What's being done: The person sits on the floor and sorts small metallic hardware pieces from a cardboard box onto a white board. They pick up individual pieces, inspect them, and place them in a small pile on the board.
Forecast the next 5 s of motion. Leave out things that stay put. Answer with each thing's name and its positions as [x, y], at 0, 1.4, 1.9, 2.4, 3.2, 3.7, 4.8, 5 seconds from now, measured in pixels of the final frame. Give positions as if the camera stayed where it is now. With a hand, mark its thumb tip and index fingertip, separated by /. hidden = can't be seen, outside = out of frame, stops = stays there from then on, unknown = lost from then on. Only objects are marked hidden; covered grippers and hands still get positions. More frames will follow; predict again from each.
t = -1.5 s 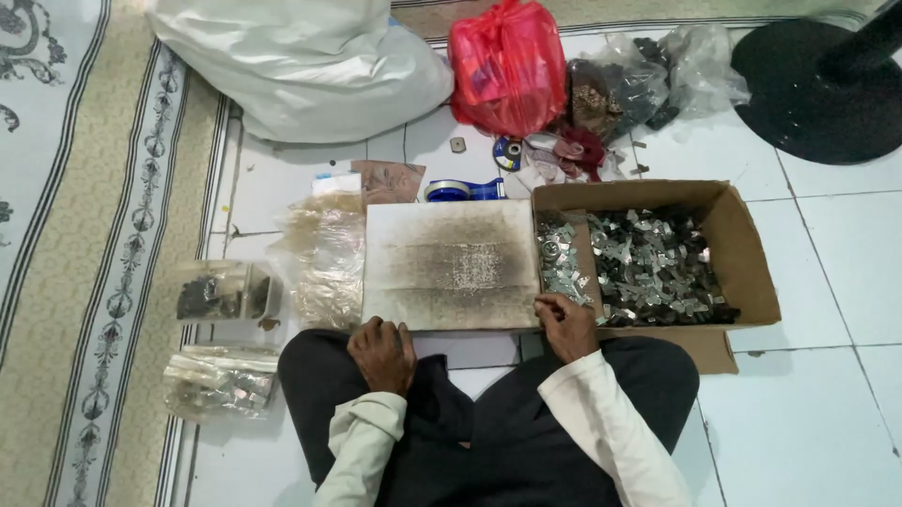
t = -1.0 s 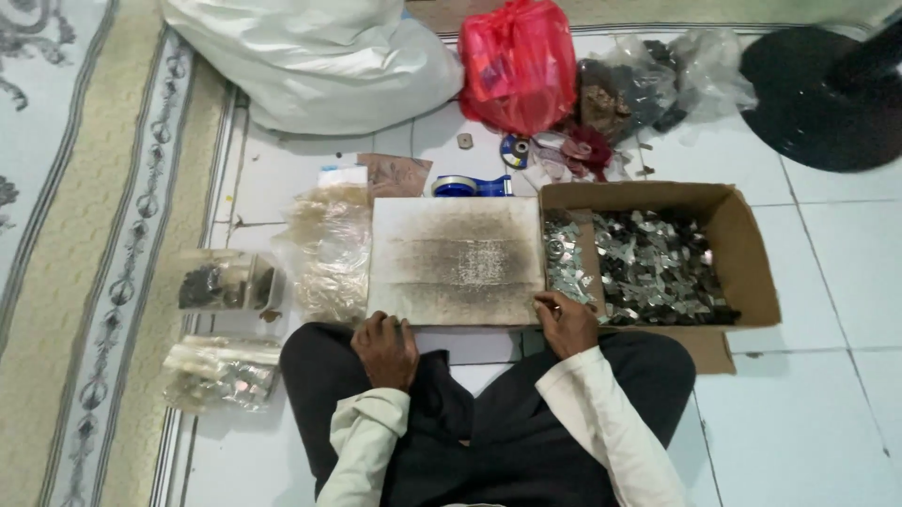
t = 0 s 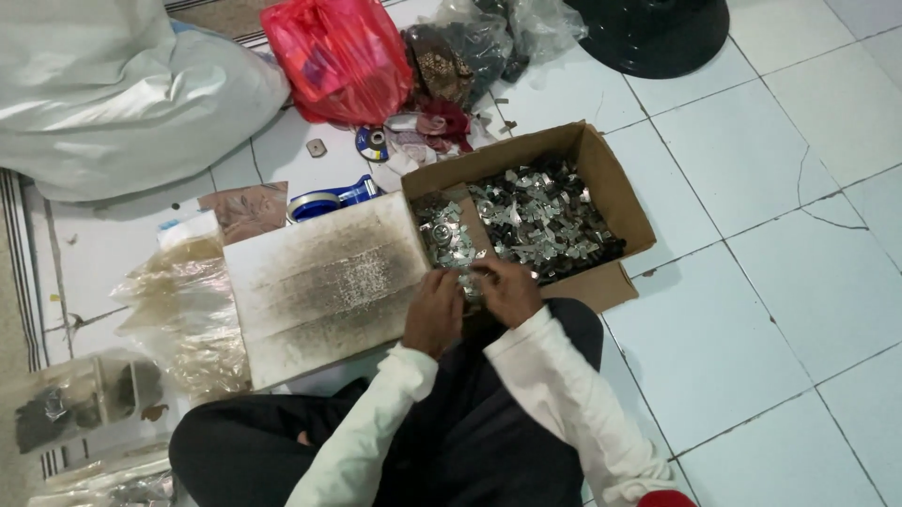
small silver metal plate: hidden hidden hidden hidden [465, 227] [332, 283] [280, 289] [280, 289]
small silver metal plate: hidden hidden hidden hidden [485, 231] [385, 274] [293, 290] [293, 290]
left hand: [461, 288]/[460, 275] [488, 258]/[487, 257] [461, 239]/[463, 248] [466, 234]/[468, 241] [473, 230]/[475, 216] [342, 279]/[342, 276] [449, 258]/[459, 247] [460, 238]/[462, 242]
right hand: [482, 277]/[466, 264] [540, 224]/[535, 215] [491, 257]/[492, 253] [496, 257]/[493, 252] [485, 230]/[486, 229] [399, 274]/[396, 263] [481, 241]/[471, 235] [480, 242]/[479, 242]

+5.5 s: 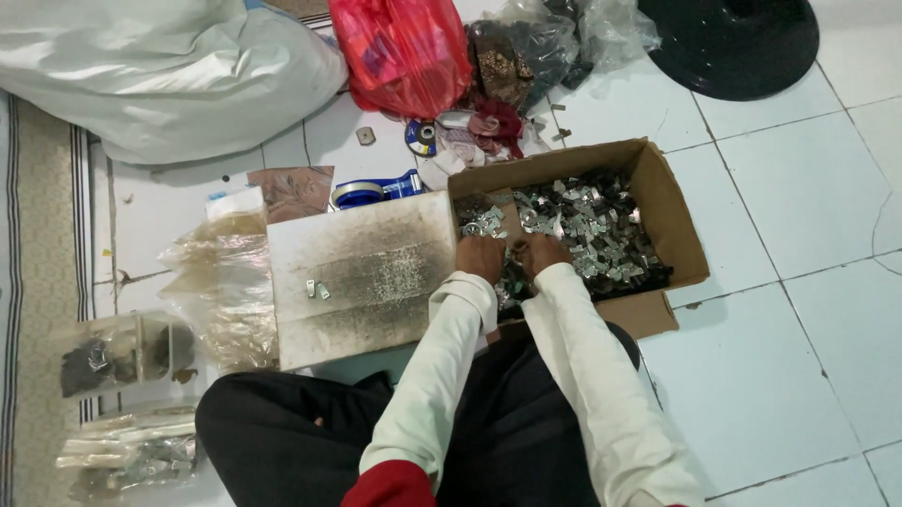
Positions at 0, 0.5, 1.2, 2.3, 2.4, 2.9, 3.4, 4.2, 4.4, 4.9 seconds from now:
small silver metal plate: hidden hidden hidden [478, 233] [444, 239] [344, 264] hidden hidden hidden hidden
small silver metal plate: hidden hidden hidden [521, 218] [495, 227] [362, 265] [354, 268] [341, 272] stops
left hand: [491, 253]/[491, 261] [498, 248]/[494, 248] [495, 248]/[493, 251] [479, 233]/[480, 233] [443, 237]/[443, 236] [337, 265]/[342, 256] [370, 247]/[369, 238] [503, 238]/[505, 246] stops
right hand: [528, 254]/[523, 258] [526, 244]/[526, 237] [525, 270]/[525, 257] [515, 221]/[522, 213] [494, 229]/[497, 221] [369, 267]/[365, 259] [462, 232]/[447, 217] [530, 254]/[529, 254] stops

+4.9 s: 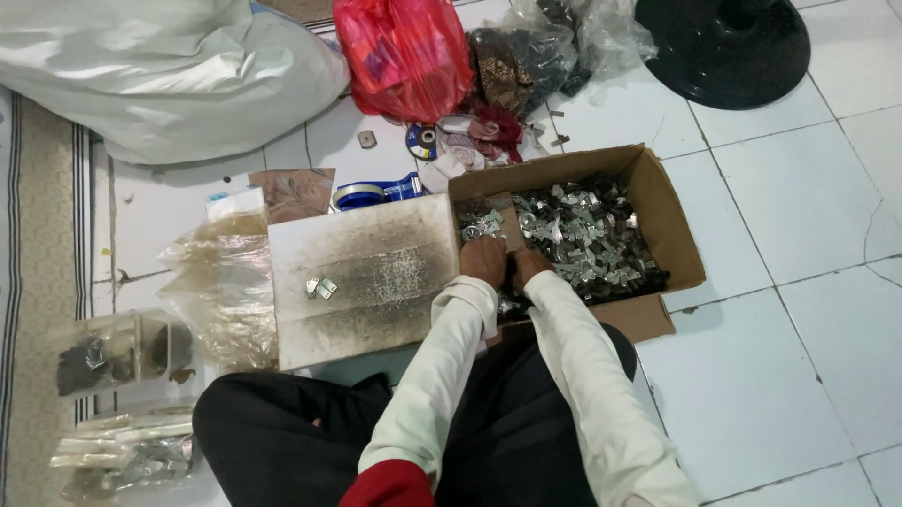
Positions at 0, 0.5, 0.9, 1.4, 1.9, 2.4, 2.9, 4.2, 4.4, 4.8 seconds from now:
small silver metal plate: hidden [498, 244] [417, 267] [334, 276] hidden hidden hidden hidden hidden hidden
small silver metal plate: hidden [513, 247] [475, 249] [358, 272] hidden hidden hidden hidden hidden hidden
small silver metal plate: hidden hidden hidden hidden hidden hidden hidden hidden [491, 206] [397, 228]
small silver metal plate: hidden hidden hidden hidden hidden hidden hidden [524, 228] [517, 222] [450, 235]
left hand: [494, 251]/[494, 259] [493, 242]/[499, 239] [416, 266]/[419, 261] [331, 279]/[330, 276] [388, 265]/[388, 257] [485, 248]/[487, 252] [484, 246]/[482, 255] [498, 242]/[494, 243] [499, 222]/[500, 219] [395, 231]/[399, 222]
right hand: [512, 270]/[513, 270] [512, 250]/[513, 240] [469, 249]/[475, 239] [356, 272]/[359, 263] [474, 240]/[472, 229] [504, 268]/[504, 255] [513, 260]/[505, 254] [521, 232]/[523, 222] [512, 226]/[519, 217] [446, 237]/[451, 227]

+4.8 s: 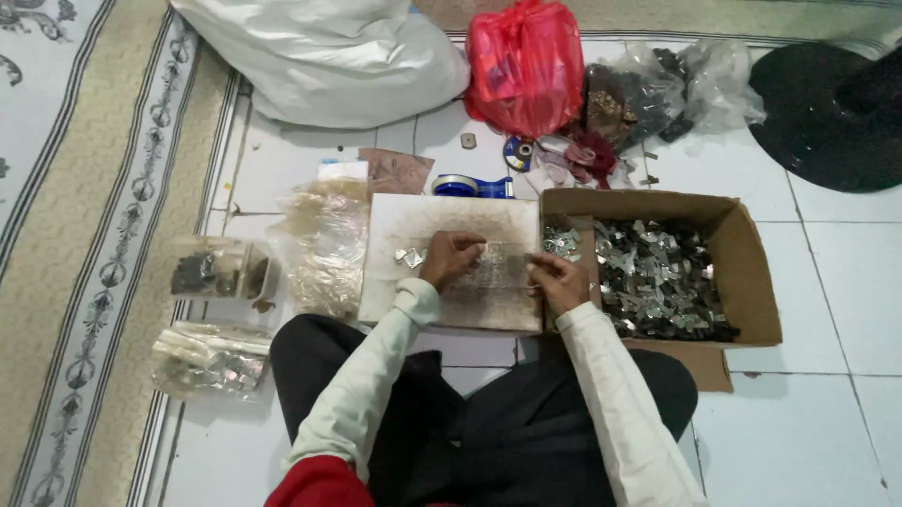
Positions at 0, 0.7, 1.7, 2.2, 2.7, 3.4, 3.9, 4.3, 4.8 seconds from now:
small silver metal plate: hidden hidden hidden hidden [582, 251] [591, 249] [447, 259] hidden hidden
small silver metal plate: hidden hidden hidden hidden hidden [601, 262] [490, 279] [458, 272] hidden
left hand: [480, 249]/[485, 241] [446, 241]/[444, 228] [563, 277]/[559, 285] [576, 257]/[577, 256] [587, 243]/[587, 240] [593, 246]/[599, 240] [448, 259]/[448, 252] [423, 257]/[417, 242] [565, 261]/[573, 263]
right hand: [527, 266]/[532, 258] [502, 258]/[500, 247] [578, 298]/[574, 289] [574, 291]/[578, 278] [564, 283]/[565, 284] [598, 262]/[597, 255] [488, 285]/[489, 274] [458, 271]/[467, 270] [581, 280]/[577, 272]

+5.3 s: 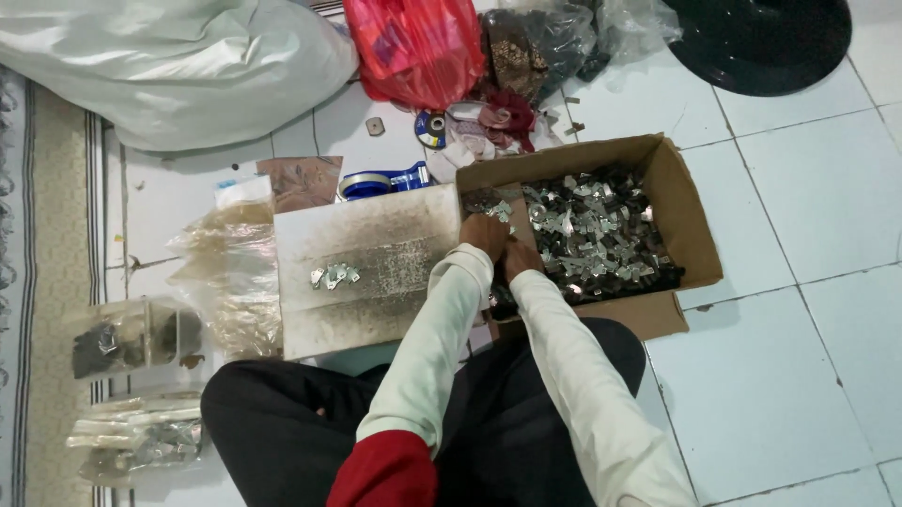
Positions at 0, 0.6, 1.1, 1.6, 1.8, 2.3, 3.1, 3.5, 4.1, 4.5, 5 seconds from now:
small silver metal plate: hidden hidden hidden hidden [513, 223] [510, 229] [358, 260] hidden hidden hidden hidden
small silver metal plate: hidden hidden hidden hidden [549, 218] [554, 214] [387, 259] hidden hidden hidden hidden
left hand: [494, 236]/[492, 245] [494, 236]/[493, 245] [491, 239]/[491, 246] [497, 244]/[497, 246] [510, 239]/[518, 231] [511, 230]/[519, 222] [353, 267]/[351, 259] [378, 259]/[377, 256] [505, 227]/[503, 233] stops
right hand: [504, 249]/[506, 257] [503, 266]/[504, 263] [520, 244]/[516, 238] [534, 223]/[537, 218] [545, 215]/[552, 211] [548, 212]/[553, 206] [387, 263]/[385, 250] [446, 237]/[440, 223] [520, 248]/[518, 240] [520, 254]/[523, 257] [532, 247]/[524, 238]

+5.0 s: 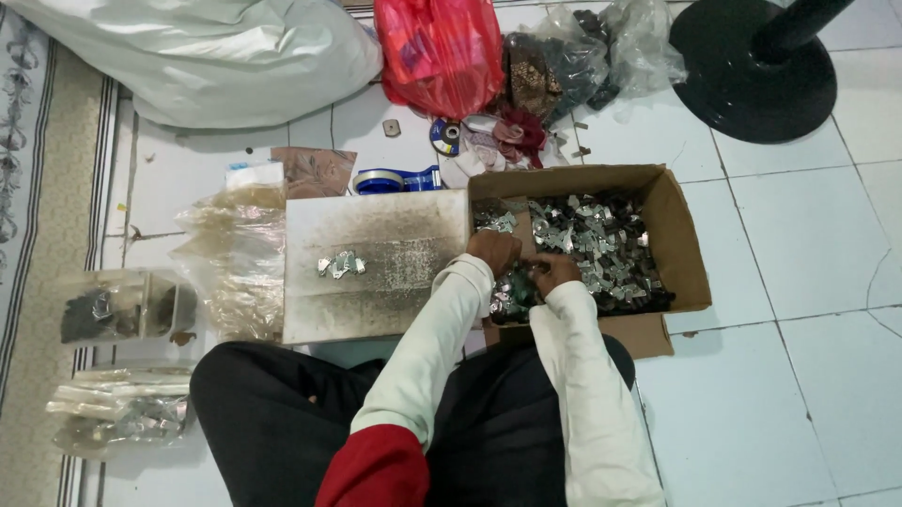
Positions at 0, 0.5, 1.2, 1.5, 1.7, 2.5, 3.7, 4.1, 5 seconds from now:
small silver metal plate: hidden hidden [525, 237] [447, 234] [397, 240] hidden hidden hidden hidden
small silver metal plate: hidden [546, 253] [549, 243] [514, 229] [452, 243] hidden hidden hidden hidden
left hand: [507, 255]/[503, 259] [532, 258]/[534, 248] [528, 240]/[531, 233] [443, 241]/[447, 232] [395, 246]/[394, 235] [472, 238]/[478, 233] [496, 249]/[494, 258] [499, 242]/[501, 251] [511, 231]/[515, 231]
right hand: [533, 272]/[526, 262] [539, 255]/[551, 249] [546, 247]/[553, 239] [511, 233]/[522, 227] [444, 246]/[453, 236] [531, 232]/[525, 220] [530, 233]/[529, 218] [534, 235]/[535, 222] [539, 228]/[544, 224]

